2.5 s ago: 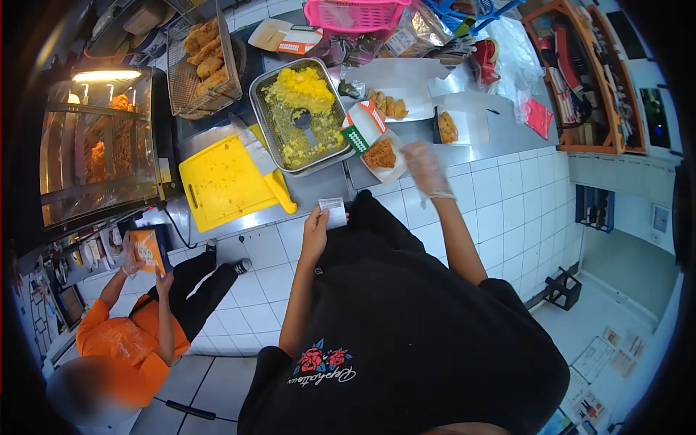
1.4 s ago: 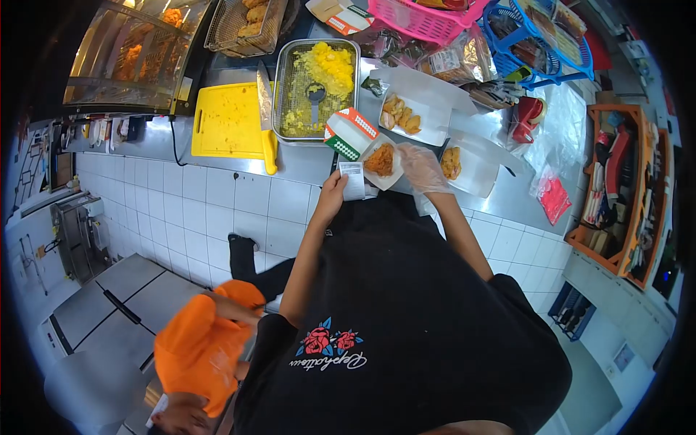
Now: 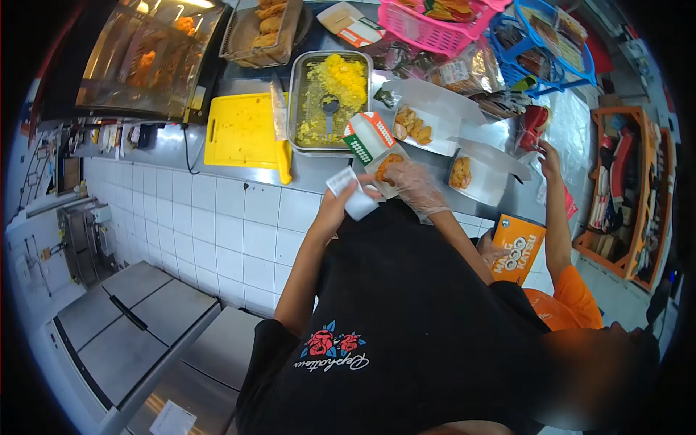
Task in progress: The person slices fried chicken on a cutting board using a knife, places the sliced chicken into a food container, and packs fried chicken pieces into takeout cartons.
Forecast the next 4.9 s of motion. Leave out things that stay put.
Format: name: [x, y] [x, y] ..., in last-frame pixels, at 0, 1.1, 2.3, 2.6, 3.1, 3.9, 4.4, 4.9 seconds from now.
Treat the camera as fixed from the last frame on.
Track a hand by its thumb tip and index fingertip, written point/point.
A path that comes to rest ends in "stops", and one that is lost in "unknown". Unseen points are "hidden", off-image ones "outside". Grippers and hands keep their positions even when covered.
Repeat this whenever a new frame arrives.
white paper receipt: [352, 192] [347, 179] [69, 226] hidden hidden hidden [40, 221] [106, 205]
orange and green takeout carton: hidden hidden hidden hidden hidden hidden [44, 207] [116, 185]
left hand: [359, 184]/[372, 179] [328, 173]/[358, 153] [70, 223]/[70, 215] unknown
right hand: [388, 177]/[384, 175] [363, 212]/[357, 197] [169, 208]/[176, 203] [137, 198]/[141, 193] [135, 193]/[141, 189] [120, 130]/[116, 120] [121, 101]/[125, 95] [102, 160]/[103, 152]

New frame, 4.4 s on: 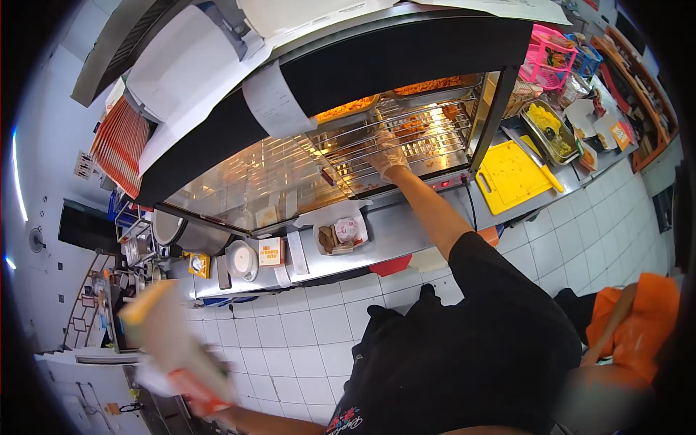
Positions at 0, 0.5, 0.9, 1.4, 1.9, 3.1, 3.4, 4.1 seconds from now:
white paper receipt: [154, 378] [359, 324] [383, 279] [417, 273] [448, 267] [574, 183] [571, 189] hidden
orange and green takeout carton: [176, 346] [389, 278] [410, 246] [418, 250] [434, 231] [577, 166] [574, 170] [556, 176]
round fried chicken piece: hidden [424, 218] [430, 242] [421, 232] [442, 229] [585, 170] [582, 174] [566, 181]
left hand: [158, 345]/[149, 321] [356, 277]/[390, 283] [387, 235]/[411, 250] [392, 263]/[402, 257] [359, 197]/[356, 193] [580, 175]/[573, 178] [576, 182]/[569, 184] [557, 188]/[553, 189]
right hand: [370, 152]/[372, 146] [433, 201]/[411, 198] [431, 245]/[427, 231] [436, 215]/[428, 207] [451, 226]/[441, 218] [597, 176]/[592, 167] [595, 178]/[589, 170] [579, 169]/[570, 174]

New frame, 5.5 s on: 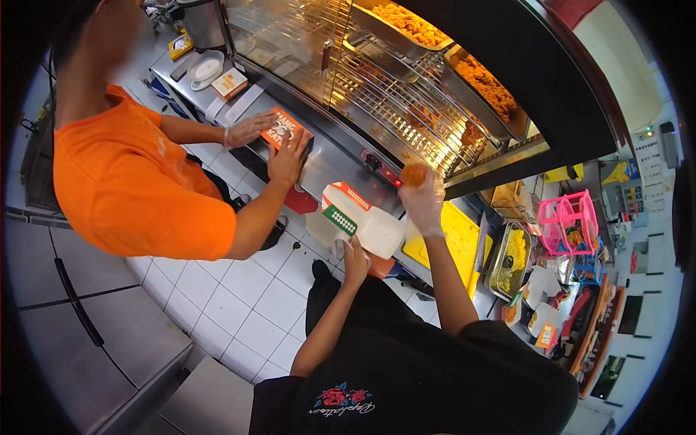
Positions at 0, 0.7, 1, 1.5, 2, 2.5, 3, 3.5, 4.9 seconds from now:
white paper receipt: [340, 248] [312, 280] [314, 283] [310, 254] [380, 245] [450, 283] [461, 235] [535, 314] [497, 181]
orange and green takeout carton: [362, 220] [331, 262] [336, 266] [332, 232] [411, 234] [480, 282] [473, 248] [488, 250] [488, 250]
tapered fried chicken piece: hidden hidden hidden [379, 110] [433, 266] [476, 300] [467, 264] [480, 267] [480, 267]
left hand: [354, 237]/[361, 238] [321, 275]/[331, 273] [324, 278]/[332, 276] [324, 249]/[333, 247] [404, 251]/[401, 242] [463, 282]/[456, 278] [466, 247]/[461, 237] [539, 312]/[542, 305] [499, 211]/[493, 194]
right hand: [408, 181]/[415, 166] [376, 97]/[380, 81] [389, 85]/[393, 72] [366, 128]/[369, 112] [441, 290]/[441, 274] [496, 324]/[497, 319] [538, 308]/[535, 299] [547, 273]/[547, 269] [510, 341]/[507, 336]

